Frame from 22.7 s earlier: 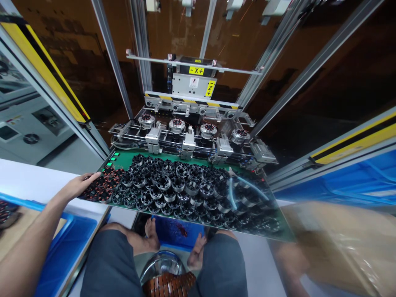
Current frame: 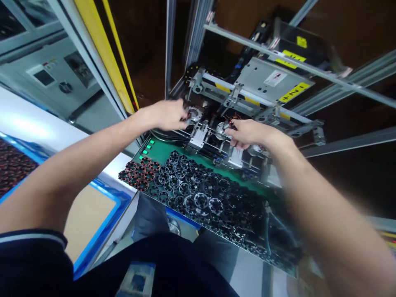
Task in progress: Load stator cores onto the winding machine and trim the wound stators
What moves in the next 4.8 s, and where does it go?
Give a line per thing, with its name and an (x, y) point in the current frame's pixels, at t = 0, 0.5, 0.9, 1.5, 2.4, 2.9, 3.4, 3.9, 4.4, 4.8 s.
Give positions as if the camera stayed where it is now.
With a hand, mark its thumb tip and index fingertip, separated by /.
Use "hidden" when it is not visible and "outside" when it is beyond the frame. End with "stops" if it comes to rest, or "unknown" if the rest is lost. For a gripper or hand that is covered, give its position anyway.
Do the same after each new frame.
copper-wound stator: (187, 114) (148, 158) hidden hidden hidden hidden hidden hidden hidden hidden
copper-wound stator: (231, 125) (160, 151) hidden hidden hidden hidden hidden hidden hidden hidden
copper-wound stator: (257, 148) (257, 148) (257, 148) (267, 147) outside (247, 296) (140, 133) (160, 145) hidden hidden
copper-wound stator: hidden (297, 166) (297, 166) (304, 165) outside outside (175, 148) (167, 151) hidden hidden
left hand: (185, 126)/(181, 121) (147, 158)/(148, 154) (177, 147)/(177, 141) (271, 159)/(262, 144) (393, 293)/outside outside (151, 140)/(146, 133) (161, 149)/(160, 146) (161, 157)/(161, 151) (163, 184)/(162, 181)
right hand: (218, 131)/(224, 131) (160, 151)/(160, 146) (182, 167)/(175, 162) (302, 177)/(295, 166) outside/(385, 251) outside/(240, 228) (171, 153)/(176, 155) (168, 152)/(170, 149) (167, 155)/(168, 155) (173, 187)/(174, 185)

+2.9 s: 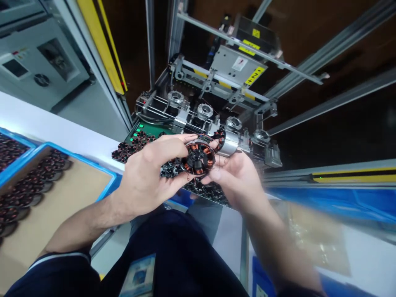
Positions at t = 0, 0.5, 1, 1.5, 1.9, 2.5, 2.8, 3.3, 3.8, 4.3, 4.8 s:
copper-wound stator: (199, 158) (129, 109) (148, 127) hidden hidden hidden hidden hidden hidden hidden hidden
copper-wound stator: (226, 142) (161, 117) (156, 130) hidden hidden hidden hidden hidden hidden hidden hidden
unwound steel stator core: hidden hidden hidden hidden (153, 152) (182, 103) (182, 111) (184, 109) (198, 141) (212, 159) (203, 140)
unwound steel stator core: hidden hidden hidden hidden (164, 157) (231, 118) (219, 129) (221, 128) (256, 166) (252, 172) (231, 148)
left hand: (193, 166)/(189, 159) (140, 115)/(135, 110) (150, 131)/(149, 129) (150, 135)/(150, 132) (154, 158)/(153, 157) (190, 113)/(185, 99) (188, 116)/(184, 106) (190, 112)/(185, 105) (206, 131)/(217, 131) (222, 157)/(219, 148) (210, 143)/(207, 139)
right hand: (204, 172)/(203, 145) (158, 123)/(162, 127) (157, 132)/(158, 130) (155, 133)/(157, 134) (162, 160)/(164, 159) (219, 122)/(229, 111) (213, 127)/(219, 122) (216, 129)/(221, 122) (273, 166)/(242, 136) (253, 182)/(245, 160) (232, 152)/(223, 137)

